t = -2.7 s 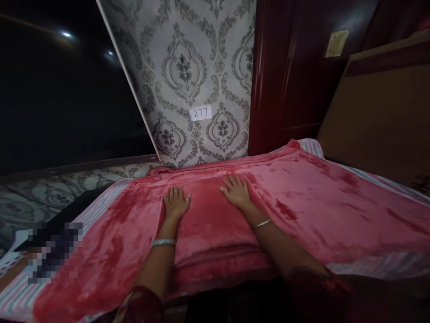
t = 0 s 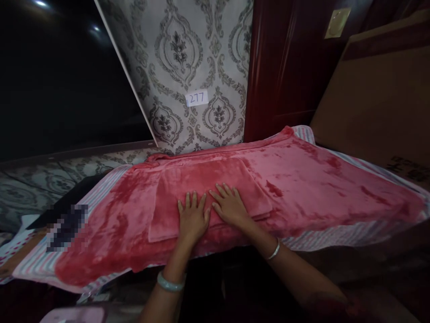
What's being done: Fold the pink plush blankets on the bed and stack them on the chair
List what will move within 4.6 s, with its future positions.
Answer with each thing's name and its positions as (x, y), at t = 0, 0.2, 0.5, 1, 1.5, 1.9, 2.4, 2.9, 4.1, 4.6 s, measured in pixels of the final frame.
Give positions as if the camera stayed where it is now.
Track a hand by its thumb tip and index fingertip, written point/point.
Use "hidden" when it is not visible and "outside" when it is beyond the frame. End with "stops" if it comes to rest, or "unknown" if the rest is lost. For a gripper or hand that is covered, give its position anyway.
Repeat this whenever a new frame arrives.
left hand: (209, 207)/(204, 193) (208, 208)/(205, 195) (208, 208)/(205, 195) (207, 206)/(203, 193) (211, 215)/(208, 198) (206, 217)/(205, 202) (206, 216)/(205, 202) (191, 173)/(189, 166) (188, 176)/(183, 171) (187, 210)/(183, 195)
right hand: (212, 202)/(209, 190) (213, 203)/(210, 192) (213, 204)/(209, 192) (215, 202)/(211, 192) (209, 188)/(204, 177) (191, 181)/(192, 171) (192, 183)/(193, 173) (217, 157)/(218, 153) (221, 171)/(222, 164) (229, 202)/(227, 188)

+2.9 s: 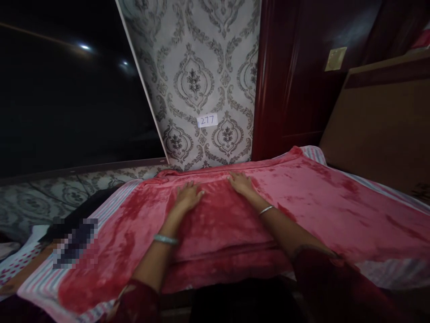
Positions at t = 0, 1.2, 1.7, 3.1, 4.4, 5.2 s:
left hand: (201, 193)/(199, 184) (198, 195)/(193, 189) (196, 231)/(193, 215) (220, 233)/(219, 219) (186, 245)/(180, 226) (164, 249)/(170, 231)
right hand: (228, 177)/(228, 173) (231, 191)/(232, 183) (240, 226)/(238, 210) (225, 233)/(220, 220) (260, 241)/(256, 220) (275, 227)/(261, 211)

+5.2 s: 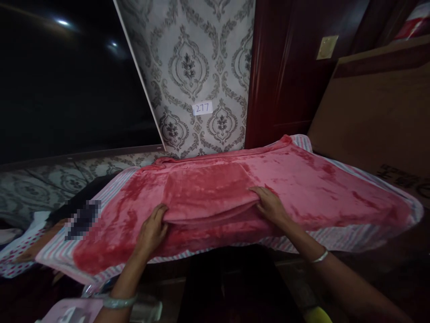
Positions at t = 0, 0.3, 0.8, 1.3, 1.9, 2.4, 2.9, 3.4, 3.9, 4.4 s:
folded pink plush blanket: (209, 191) (209, 177) (210, 203) stops
left hand: (163, 222)/(168, 208) (146, 186)/(145, 174) (150, 156)/(151, 156) (189, 175)/(187, 168) unknown
right hand: (259, 203)/(248, 190) (271, 165)/(264, 154) (255, 142)/(254, 140) (220, 169)/(219, 161) (213, 184)/(214, 176) (213, 184)/(214, 176) (213, 184)/(214, 175) (228, 175)/(229, 170) stops

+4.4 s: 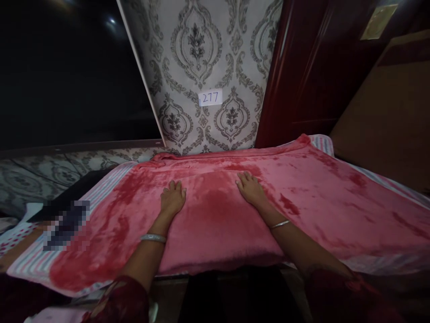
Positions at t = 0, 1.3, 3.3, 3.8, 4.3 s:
left hand: (184, 189)/(179, 182) (221, 242)/(217, 220) (154, 252)/(157, 250) (159, 251)/(165, 248) (157, 242)/(158, 250)
right hand: (238, 181)/(238, 175) (226, 233)/(221, 215) (282, 233)/(284, 232) unknown

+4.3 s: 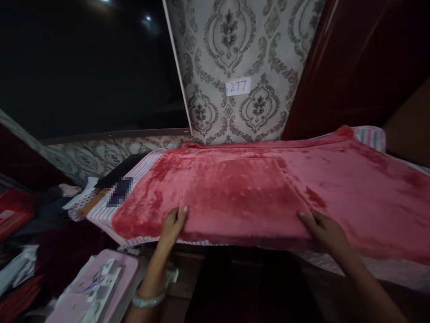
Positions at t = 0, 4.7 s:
left hand: (187, 208)/(187, 217) (194, 165)/(193, 168)
right hand: (298, 213)/(303, 224) (273, 164)/(271, 165)

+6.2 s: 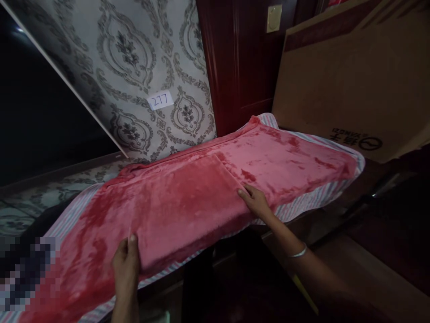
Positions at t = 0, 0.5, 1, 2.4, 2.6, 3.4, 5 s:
folded pink plush blanket: (186, 206) (184, 203) (185, 206) (190, 208) (190, 208) (194, 208) (171, 185)
left hand: (136, 236)/(138, 243) (131, 254)/(130, 248) (128, 257)/(131, 253) (137, 222)/(136, 216) (136, 217)/(135, 214) (142, 191)/(142, 194) (102, 164)/(100, 162)
right hand: (238, 192)/(240, 196) (241, 198)/(240, 193) (244, 197)/(243, 202) (234, 184)/(231, 179) (230, 181)/(228, 174) (216, 164)/(217, 162) (207, 132)/(206, 130)

